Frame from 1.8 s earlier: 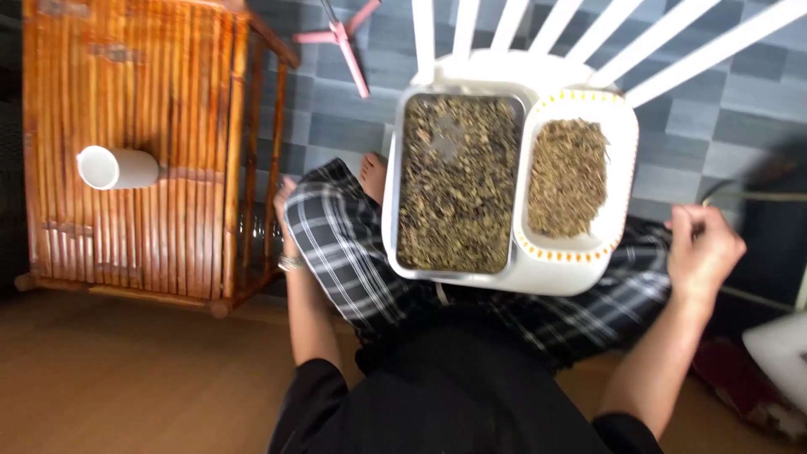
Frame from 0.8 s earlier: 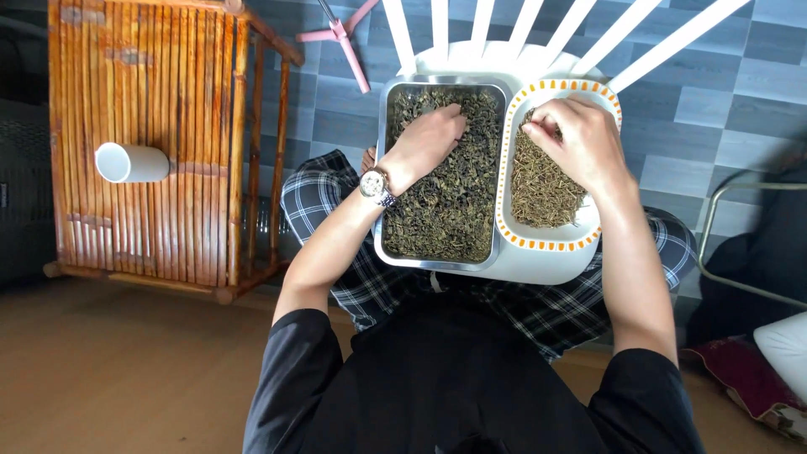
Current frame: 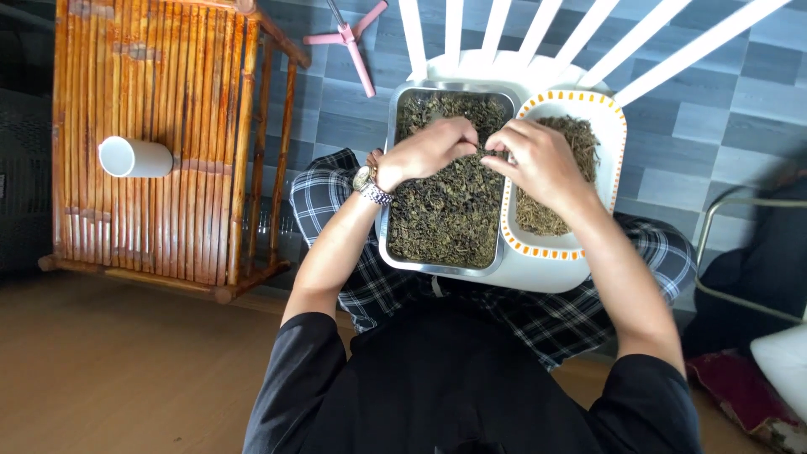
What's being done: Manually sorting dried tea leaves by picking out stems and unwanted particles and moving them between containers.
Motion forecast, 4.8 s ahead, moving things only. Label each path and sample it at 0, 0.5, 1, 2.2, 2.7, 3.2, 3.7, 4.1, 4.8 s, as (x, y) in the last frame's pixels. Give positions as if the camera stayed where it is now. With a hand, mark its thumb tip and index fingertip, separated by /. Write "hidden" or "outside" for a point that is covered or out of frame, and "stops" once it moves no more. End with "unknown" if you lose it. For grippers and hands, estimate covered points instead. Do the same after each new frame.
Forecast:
left hand: (472, 141)/(469, 151) (480, 146)/(472, 152) (470, 153)/(476, 154) (460, 115)/(455, 116) (465, 127)/(464, 116) (459, 125)/(459, 119) (451, 122)/(459, 122) (452, 114)/(451, 116) (459, 139)/(453, 133)
right hand: (492, 153)/(495, 145) (489, 150)/(493, 150) (493, 151)/(497, 153) (530, 141)/(532, 137) (528, 143)/(531, 140) (525, 142)/(529, 140) (522, 143)/(527, 141) (522, 140)/(527, 138) (528, 142)/(528, 134)

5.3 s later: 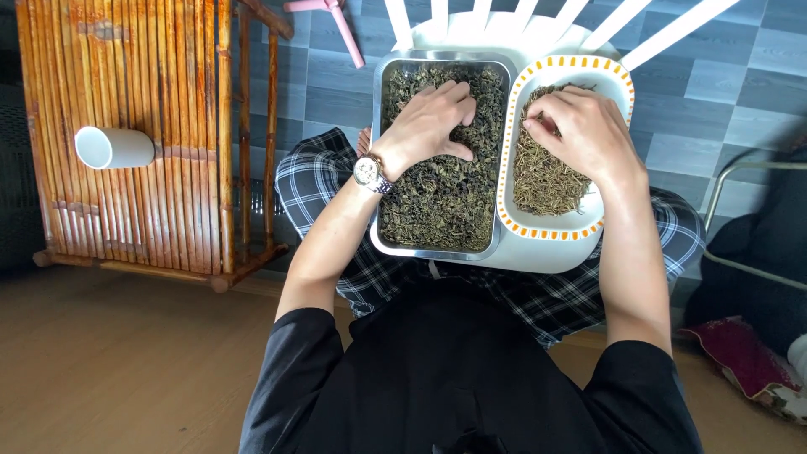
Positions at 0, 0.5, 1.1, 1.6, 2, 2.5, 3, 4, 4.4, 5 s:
left hand: (469, 157)/(460, 122) (466, 105)/(458, 105) (471, 122)/(471, 108) (473, 102)/(456, 107) (486, 151)/(502, 94) (474, 122)/(484, 108) (467, 92)/(459, 91) (445, 149)/(431, 71) (451, 151)/(464, 97) (444, 144)/(466, 131)

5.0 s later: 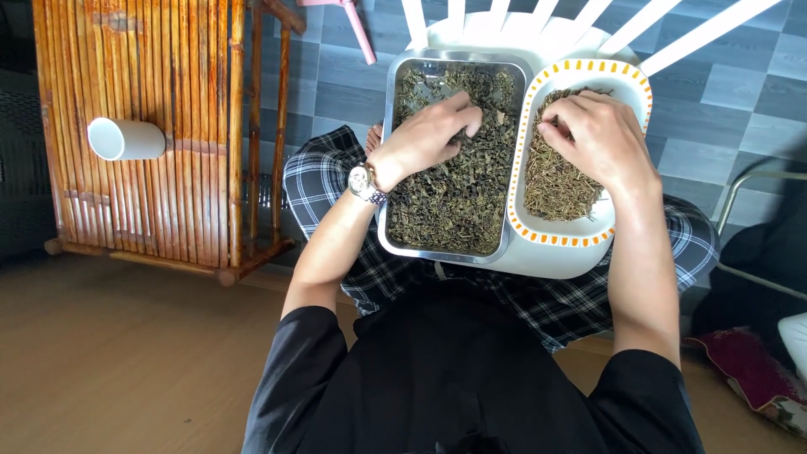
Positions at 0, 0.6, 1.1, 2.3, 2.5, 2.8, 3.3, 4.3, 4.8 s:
left hand: (451, 144)/(473, 132) (440, 83)/(436, 86) (436, 78)/(441, 70) (451, 81)/(448, 79) (449, 79)/(453, 77) (446, 81)/(451, 78) (461, 90)/(464, 97) (461, 111)/(465, 111) (466, 105)/(462, 113)

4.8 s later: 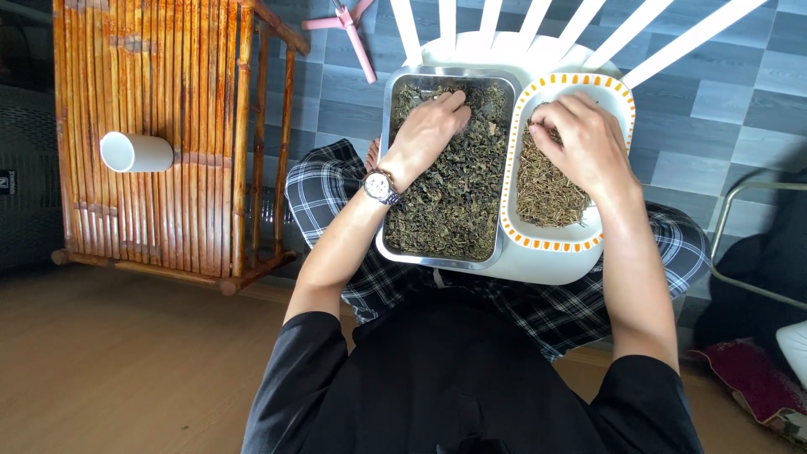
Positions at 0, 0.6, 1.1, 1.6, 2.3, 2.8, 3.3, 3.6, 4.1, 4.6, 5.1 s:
left hand: (460, 118)/(457, 125) (453, 114)/(459, 110) (460, 120)/(463, 111) (459, 115)/(461, 121) (463, 114)/(465, 111) (463, 124)/(466, 117) (471, 142)/(478, 127) (476, 148)/(486, 131) (481, 147)/(487, 129) (427, 204)/(419, 132) (425, 189)/(435, 140)
right hand: (536, 123)/(538, 120) (523, 89)/(525, 90) (526, 90)/(527, 90) (495, 106)/(502, 103) (492, 119)/(486, 112) (505, 133)/(503, 132) (517, 133)/(527, 138) (498, 137)/(508, 140) (494, 142)/(500, 146) (535, 135)/(553, 154) (523, 132)/(548, 149)

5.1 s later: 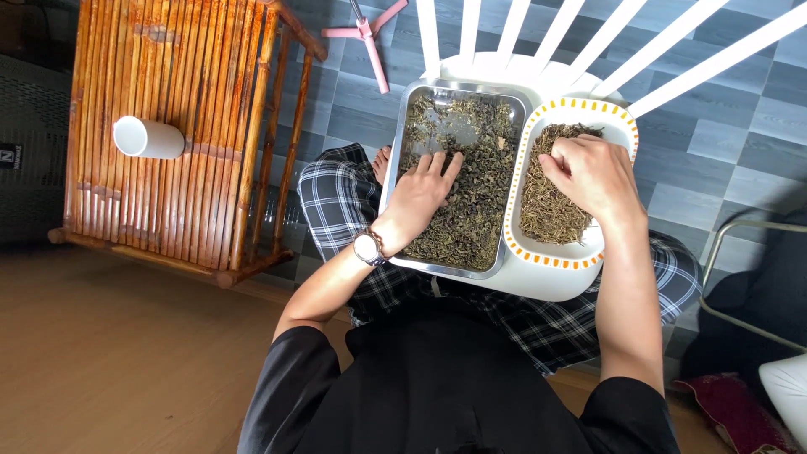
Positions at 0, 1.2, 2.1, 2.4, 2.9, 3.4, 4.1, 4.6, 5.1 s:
left hand: (440, 201)/(455, 154) (489, 132)/(480, 137) (452, 147)/(454, 140) (456, 149)/(455, 144) (458, 145)/(454, 144) (467, 139)/(471, 134) (472, 125)/(466, 133) (487, 159)/(481, 127) (478, 124)/(475, 122)
right hand: (545, 155)/(569, 174) (545, 151)/(563, 165) (546, 151)/(559, 162) (547, 151)/(558, 160) (549, 150)/(559, 159) stops

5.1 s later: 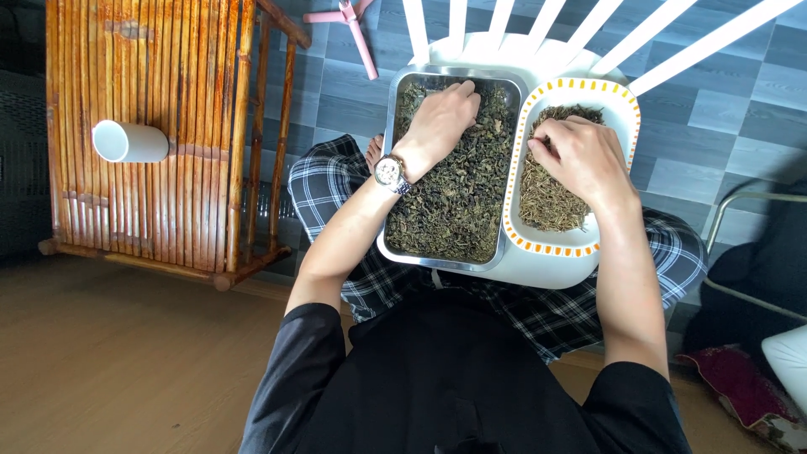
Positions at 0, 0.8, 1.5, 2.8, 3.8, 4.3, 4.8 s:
left hand: (468, 113)/(464, 111) (460, 112)/(463, 116) (462, 115)/(464, 121) (521, 164)/(522, 145) (486, 157)/(503, 131) (487, 126)/(498, 112) (489, 111)/(492, 107)
right hand: (541, 142)/(547, 141) (536, 140)/(543, 148) (536, 139)/(541, 144) (545, 154)/(550, 157) (548, 144)/(557, 141) (559, 144)/(566, 139) (552, 136)/(561, 138)

